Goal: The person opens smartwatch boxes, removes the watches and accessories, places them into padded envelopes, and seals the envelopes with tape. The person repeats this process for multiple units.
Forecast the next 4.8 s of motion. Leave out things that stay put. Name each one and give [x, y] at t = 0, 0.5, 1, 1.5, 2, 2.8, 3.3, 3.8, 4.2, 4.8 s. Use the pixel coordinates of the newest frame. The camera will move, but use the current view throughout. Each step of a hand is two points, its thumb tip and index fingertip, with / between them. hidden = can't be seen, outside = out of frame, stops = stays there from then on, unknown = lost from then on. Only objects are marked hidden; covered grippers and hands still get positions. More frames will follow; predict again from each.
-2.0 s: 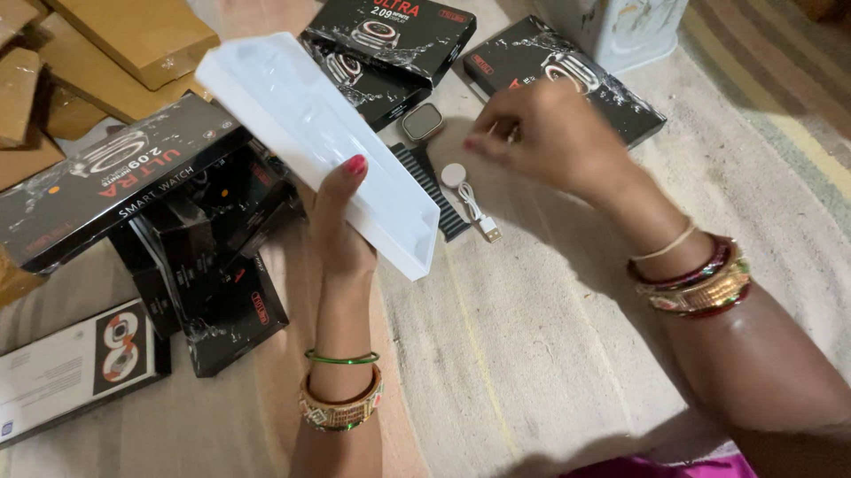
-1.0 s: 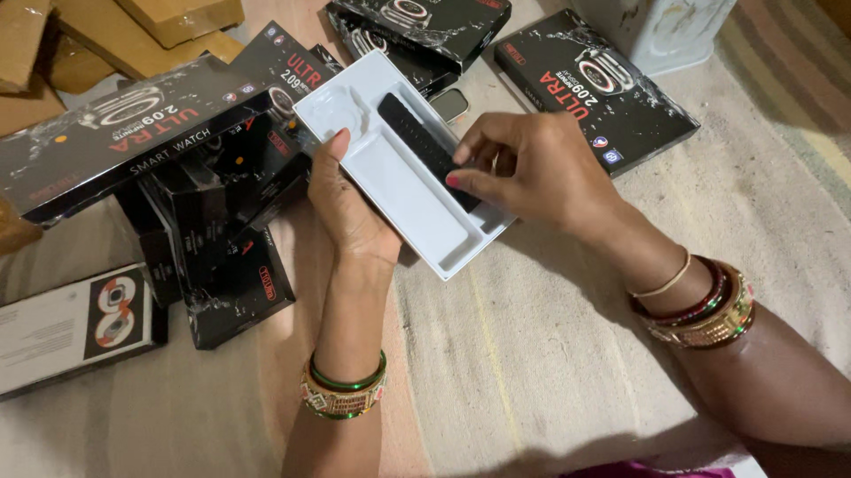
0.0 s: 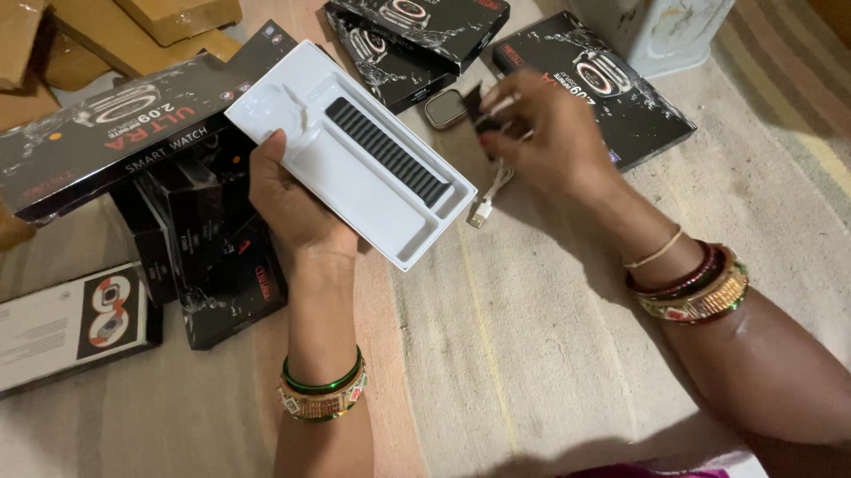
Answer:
white plastic box tray: [352, 153] [411, 169] [354, 152] [389, 158] [396, 164] [377, 158] [386, 159] [446, 192] [484, 208] [482, 210]
black ribbed strap with buckle: [484, 117] [455, 177] [400, 157] [432, 166] [435, 158] [422, 165] [430, 167] [482, 210] [510, 228] [513, 231]
white charging cable: [497, 183] [497, 183] [497, 183] [513, 62] [421, 217] [396, 215] [403, 214] [437, 242] [479, 249] [478, 251]
smartwatch body: [445, 108] [445, 108] [445, 108] [445, 108] [445, 108] [451, 101] [560, 51] [528, 56] [476, 92] [442, 130]
left hand: [274, 136]/[295, 97] [343, 138]/[361, 107] [276, 140]/[296, 98] [316, 139]/[327, 101] [326, 140]/[345, 103] [299, 138]/[311, 100] [309, 136]/[326, 96] [381, 136]/[410, 123] [419, 135]/[452, 131] [411, 132]/[452, 131]
right hand: [489, 137]/[485, 120] [451, 167]/[459, 154] [499, 174]/[474, 157] [521, 83]/[518, 79] [452, 161]/[449, 154] [437, 108]/[457, 73] outside/[523, 28] [536, 26]/[494, 49] [464, 99]/[454, 81] [457, 120]/[454, 96]

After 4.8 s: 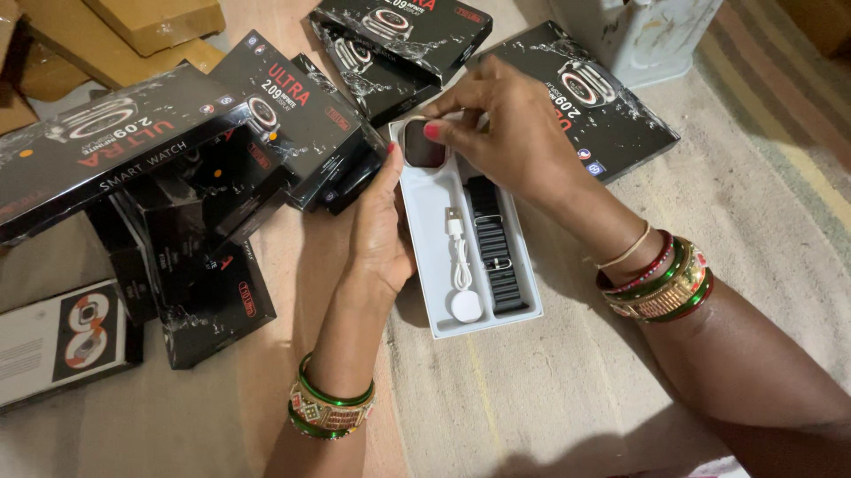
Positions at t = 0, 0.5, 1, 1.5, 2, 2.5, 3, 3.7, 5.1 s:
white plastic box tray: [465, 223] [462, 226] [457, 223] [450, 215] [447, 214] [451, 214] [461, 228] [419, 203] [427, 246]
black ribbed strap with buckle: [496, 244] [491, 239] [487, 243] [480, 234] [478, 231] [481, 231] [489, 243] [492, 228] hidden
white charging cable: [460, 266] [459, 260] [454, 264] [449, 256] [448, 255] [451, 255] [454, 265] [437, 229] hidden
smartwatch body: [423, 143] [415, 147] [415, 149] [404, 148] [400, 147] [402, 143] [416, 154] [342, 143] hidden
black Ultra smartwatch box lid: [582, 101] [582, 101] [582, 101] [582, 101] [525, 42] [498, 63] [445, 67] [445, 67] [461, 195]
white folded paper leaflet: hidden hidden hidden hidden [519, 115] [519, 115] [527, 100] [412, 162] hidden
left hand: [392, 146]/[434, 143] [387, 148]/[423, 145] [388, 148]/[422, 145] [376, 146]/[411, 140] [371, 145]/[407, 139] [372, 143]/[411, 136] [387, 147]/[429, 149] [314, 152]/[359, 128] [364, 154]/[390, 136]
right hand: [439, 134]/[435, 110] [439, 155]/[421, 117] [464, 114]/[452, 97] [517, 155]/[534, 126] [546, 104]/[526, 63] [551, 22]/[534, 24] [530, 129]/[547, 67] [434, 175]/[428, 158] [438, 130]/[447, 75]

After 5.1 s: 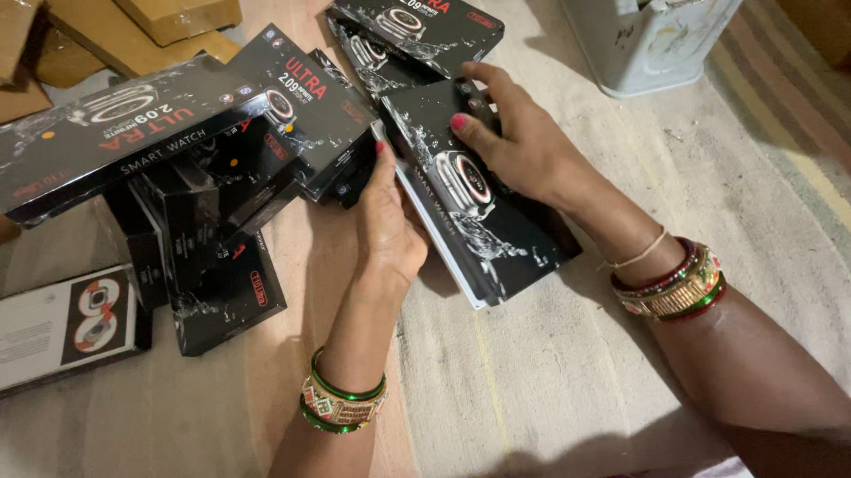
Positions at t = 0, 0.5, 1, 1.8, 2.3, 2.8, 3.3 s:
black Ultra smartwatch box lid: [476, 189] [472, 197] [474, 195] [519, 154] [531, 166] [527, 172] [556, 148]
flat yellow cardboard mailer: [175, 13] [175, 13] [175, 13] [175, 13] [175, 13] outside [421, 215]
left hand: [378, 144]/[405, 127] [389, 146]/[422, 131] [394, 147]/[423, 136] [414, 95]/[384, 97] outside outside [395, 339]/[304, 170]
right hand: [456, 121]/[466, 66] [417, 200]/[450, 91] [428, 221]/[439, 100] [532, 101]/[528, 71] [527, 100]/[527, 75] [527, 101]/[524, 76] [568, 79]/[572, 32]

